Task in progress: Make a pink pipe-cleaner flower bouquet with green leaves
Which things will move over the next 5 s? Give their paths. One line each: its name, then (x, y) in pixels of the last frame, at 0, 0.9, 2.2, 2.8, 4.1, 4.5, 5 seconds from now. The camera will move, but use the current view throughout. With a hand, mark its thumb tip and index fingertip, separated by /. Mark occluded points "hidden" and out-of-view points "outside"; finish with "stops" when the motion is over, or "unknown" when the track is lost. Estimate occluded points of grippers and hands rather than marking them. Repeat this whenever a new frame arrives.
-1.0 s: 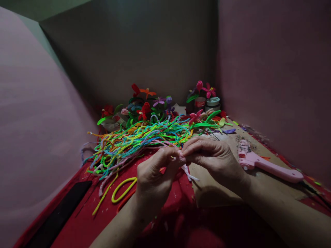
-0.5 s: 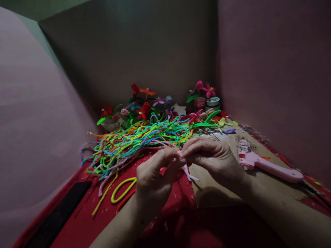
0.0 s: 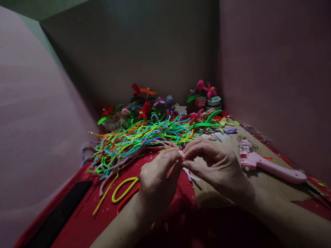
left hand: (182, 163)/(186, 160) (180, 164)/(175, 147) (178, 164)/(181, 154) (168, 145)/(170, 151) (182, 156)/(180, 151) (181, 155)/(181, 156) (178, 155)/(179, 156)
right hand: (186, 163)/(185, 162) (187, 157)/(186, 162) (188, 152)/(189, 152) (191, 147)/(194, 146) (191, 148)/(193, 148) (190, 149)/(191, 149) (190, 154)/(190, 150)

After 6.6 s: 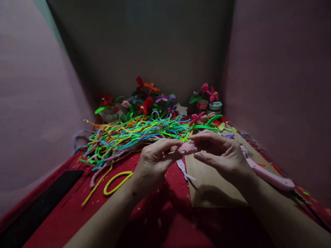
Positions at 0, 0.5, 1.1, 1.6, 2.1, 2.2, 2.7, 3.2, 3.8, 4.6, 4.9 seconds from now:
pink pipe-cleaner flower with stem: (187, 148) (186, 150) (184, 144) (189, 144) (180, 145) (178, 145) (168, 145) (165, 146) (180, 140) (185, 141) (184, 141)
small roll of tape: hidden hidden hidden hidden (181, 182) (178, 182) (169, 185) (164, 186) (176, 177) (176, 172) (178, 178)
left hand: (183, 154)/(185, 148) (185, 156)/(187, 150) (181, 150)/(181, 145) (186, 158)/(185, 151) (178, 142)/(178, 143) (175, 141)/(174, 145) (164, 134)/(163, 146) (149, 126)/(151, 140) (148, 125)/(154, 138) (183, 147)/(179, 145) (186, 150)/(184, 143)
right hand: (195, 155)/(193, 141) (195, 152)/(193, 148) (195, 148)/(194, 139) (191, 149)/(187, 150) (180, 151)/(174, 137) (177, 153)/(173, 138) (165, 155)/(167, 144) (162, 156)/(164, 145) (181, 142)/(180, 134) (188, 141)/(185, 132) (190, 140)/(185, 131)

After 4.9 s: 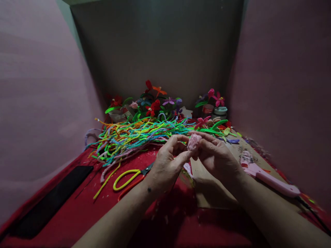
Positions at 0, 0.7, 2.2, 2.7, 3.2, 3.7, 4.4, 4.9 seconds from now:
pink pipe-cleaner flower with stem: (194, 143) (205, 135) (205, 127) (206, 128) (204, 126) (243, 106) (293, 98) (297, 97)
small roll of tape: (188, 176) (194, 163) (196, 157) (194, 160) (209, 148) (224, 137) (263, 128) (265, 130)
left hand: (196, 151)/(194, 144) (192, 157)/(188, 148) (193, 152)/(187, 148) (189, 150)/(182, 145) (188, 151)/(185, 145) (181, 139)/(176, 146) (182, 143)/(182, 144) (205, 133)/(203, 138)
right hand: (200, 141)/(195, 133) (209, 129)/(207, 130) (192, 152)/(192, 149) (190, 152)/(190, 150) (188, 153)/(190, 152) (225, 125)/(223, 124) (281, 115)/(278, 116) (282, 117)/(282, 120)

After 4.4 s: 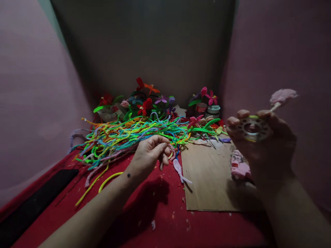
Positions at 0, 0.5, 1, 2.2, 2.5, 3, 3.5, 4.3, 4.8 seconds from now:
pink pipe-cleaner flower with stem: (282, 97) (286, 96) (280, 97) (202, 127) (206, 128) (210, 129) (209, 130) (202, 124) (207, 125)
green pipe-cleaner leaf: (201, 130) (201, 130) (208, 128) (184, 134) (187, 135) (188, 134) (194, 130) (192, 134) (194, 128)
left hand: (171, 145)/(171, 146) (195, 133)/(193, 138) (204, 118)/(206, 122) (185, 144)/(185, 150) (191, 152)/(189, 146) (189, 154)/(189, 145) (186, 155)/(192, 144) (189, 153)/(191, 150) (188, 152)/(185, 153)
right hand: (270, 115)/(267, 116) (271, 117)/(270, 121) (256, 118)/(255, 118) (187, 155)/(188, 154) (189, 153)/(191, 151) (189, 151)/(189, 152) (189, 150)/(184, 149) (188, 151)/(187, 150) (187, 151)/(188, 153)

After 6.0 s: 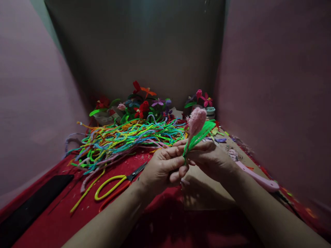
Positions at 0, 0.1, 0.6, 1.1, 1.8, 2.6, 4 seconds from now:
green pipe-cleaner leaf: (201, 135) (203, 136) (205, 135) (198, 129) (185, 126) (188, 137) (190, 129)
left hand: (188, 158)/(191, 161) (188, 162)/(193, 162) (185, 153)/(183, 155) (183, 152)/(182, 160) (180, 153)/(180, 164) (185, 158)/(183, 162) (179, 154)/(180, 164)
right hand: (186, 156)/(184, 156) (187, 159)/(185, 161) (185, 150)/(185, 152) (184, 151)/(183, 148) (182, 154)/(182, 149) (183, 152)/(183, 148) (182, 154)/(181, 152)

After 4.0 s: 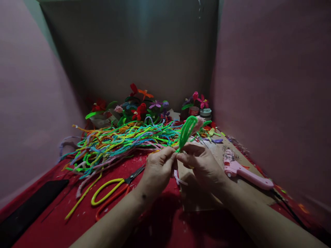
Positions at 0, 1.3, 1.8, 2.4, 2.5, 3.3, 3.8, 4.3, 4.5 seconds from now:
pink pipe-cleaner flower with stem: (198, 124) (190, 121) (196, 125) (200, 125) (202, 126) (199, 125) (192, 122) (195, 126) (197, 127)
green pipe-cleaner leaf: (187, 130) (193, 134) (203, 137) (191, 129) (191, 130) (190, 132) (196, 133) (202, 135) (201, 139)

